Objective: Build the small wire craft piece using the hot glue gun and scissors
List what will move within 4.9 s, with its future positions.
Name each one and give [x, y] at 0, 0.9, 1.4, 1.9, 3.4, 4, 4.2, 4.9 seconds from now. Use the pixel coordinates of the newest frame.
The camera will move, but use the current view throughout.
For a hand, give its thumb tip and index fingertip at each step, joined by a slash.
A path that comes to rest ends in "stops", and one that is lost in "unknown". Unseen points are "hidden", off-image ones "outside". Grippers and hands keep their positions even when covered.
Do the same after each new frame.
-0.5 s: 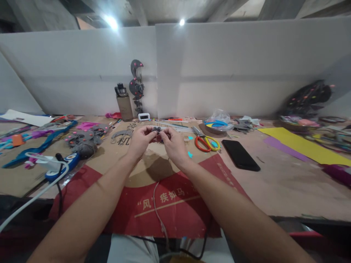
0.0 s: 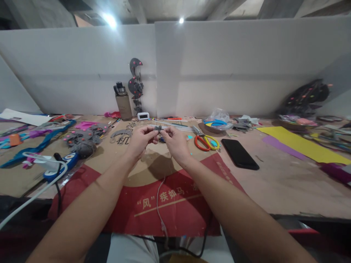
small grey yarn-wrapped craft piece: [159, 129] [161, 132] [158, 136] [158, 135] [158, 133] [155, 129] [149, 125] [141, 122]
blue hot glue gun: hidden hidden hidden hidden hidden [164, 139] [164, 139] [174, 118]
length of grey yarn: [159, 191] [160, 191] [166, 185] [165, 187] [167, 185] [168, 181] [159, 179] [153, 182]
left hand: [159, 132]/[158, 132] [162, 135]/[163, 135] [160, 139]/[159, 140] [157, 137]/[157, 140] [159, 135]/[154, 134] [156, 132]/[153, 131] [150, 128]/[147, 128] [144, 124]/[141, 125]
right hand: [161, 130]/[162, 136] [163, 132]/[164, 132] [161, 136]/[162, 137] [160, 135]/[160, 138] [161, 135]/[162, 139] [163, 128]/[161, 137] [172, 129]/[173, 133] [171, 131]/[169, 125]

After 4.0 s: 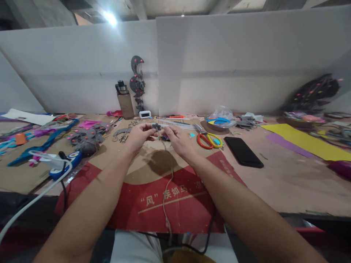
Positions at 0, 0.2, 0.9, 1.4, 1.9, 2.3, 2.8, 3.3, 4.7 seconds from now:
small grey yarn-wrapped craft piece: [157, 127] [152, 123] [144, 121] [143, 120] [144, 120] [145, 120] [143, 119] [152, 124] [161, 128]
blue hot glue gun: [166, 137] [166, 137] [176, 116] [167, 122] [166, 123] [166, 122] [173, 128] [167, 138] [167, 138]
length of grey yarn: [171, 179] [162, 177] [155, 179] [156, 177] [157, 177] [158, 176] [156, 179] [159, 179] [164, 182]
left hand: [158, 130]/[155, 129] [153, 126]/[149, 126] [146, 122]/[143, 123] [146, 122]/[142, 124] [148, 122]/[144, 124] [148, 122]/[144, 124] [147, 122]/[143, 123] [153, 128]/[150, 126] [164, 130]/[162, 129]
right hand: [166, 126]/[164, 135] [175, 127]/[175, 131] [173, 129]/[172, 123] [165, 132]/[163, 124] [165, 133]/[164, 125] [164, 133]/[164, 123] [170, 135]/[170, 134] [161, 129]/[166, 128] [165, 128]/[165, 133]

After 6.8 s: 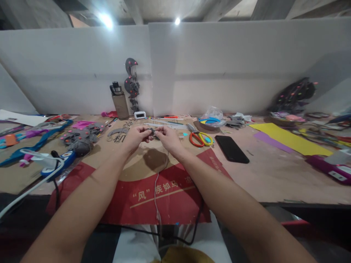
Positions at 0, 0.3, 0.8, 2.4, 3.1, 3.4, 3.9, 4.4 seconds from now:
small grey yarn-wrapped craft piece: [153, 131] [132, 122] [116, 122] [124, 123] [152, 127] [145, 122] [117, 113] [142, 124]
length of grey yarn: [157, 178] [170, 171] [177, 104] [178, 125] [152, 143] [148, 141] [140, 149] [140, 152]
left hand: [153, 130]/[152, 133] [132, 123]/[132, 124] [116, 124]/[116, 125] [123, 123]/[123, 124] [152, 126]/[152, 128] [144, 122]/[143, 124] [117, 112]/[116, 116] [143, 124]/[142, 127]
right hand: [156, 131]/[155, 133] [159, 128]/[158, 132] [193, 100]/[191, 103] unknown

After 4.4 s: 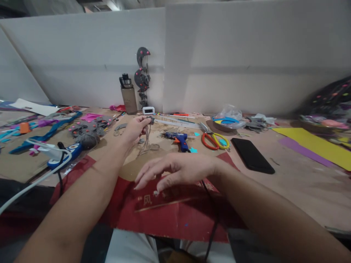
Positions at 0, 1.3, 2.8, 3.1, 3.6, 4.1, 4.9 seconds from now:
scissors with red and yellow handles: [212, 139] [212, 139] [193, 119] [183, 133] [180, 140] stops
length of grey yarn: [147, 150] [144, 145] [147, 164] stops
left hand: [152, 119]/[151, 123] [150, 117]/[149, 120] [150, 119]/[149, 118] [149, 118]/[149, 117] [146, 116]/[146, 113] [148, 117]/[148, 113] [148, 116]/[148, 112]
right hand: [157, 186]/[148, 191] [146, 173]/[139, 166] [192, 128]/[190, 111] [176, 135]/[176, 138] [175, 140]/[179, 146] [174, 141]/[180, 150] [170, 141]/[178, 149]

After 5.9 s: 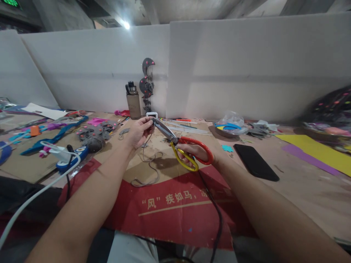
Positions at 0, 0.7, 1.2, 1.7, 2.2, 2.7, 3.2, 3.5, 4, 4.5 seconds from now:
small grey yarn-wrapped craft piece: [154, 120] [154, 121] [154, 120] [154, 120] [146, 118] [151, 121] [158, 126] [162, 116] [157, 121] [159, 122]
blue hot glue gun: [171, 140] [171, 140] [171, 140] [171, 140] [171, 140] [171, 140] [181, 141] [202, 120] [190, 122] [184, 125]
scissors with red and yellow handles: [183, 145] [183, 145] [184, 145] [184, 145] [179, 164] [166, 174] stops
length of grey yarn: [151, 167] [151, 168] [152, 167] [151, 167] [145, 180] stops
left hand: [155, 121]/[154, 119] [155, 122]/[154, 118] [155, 122]/[154, 118] [155, 122]/[155, 118] [146, 119]/[143, 116] [150, 122]/[148, 119] [159, 127]/[156, 124] [161, 116]/[158, 114] [156, 122]/[154, 123] [160, 122]/[156, 123]
right hand: [176, 145]/[181, 155] [176, 145]/[172, 149] [177, 144]/[176, 150] [177, 145]/[177, 152] [176, 168]/[169, 165] [176, 145]/[178, 148] [183, 148]/[184, 147] [193, 130]/[191, 127] [181, 133]/[180, 130] [178, 136]/[178, 134]

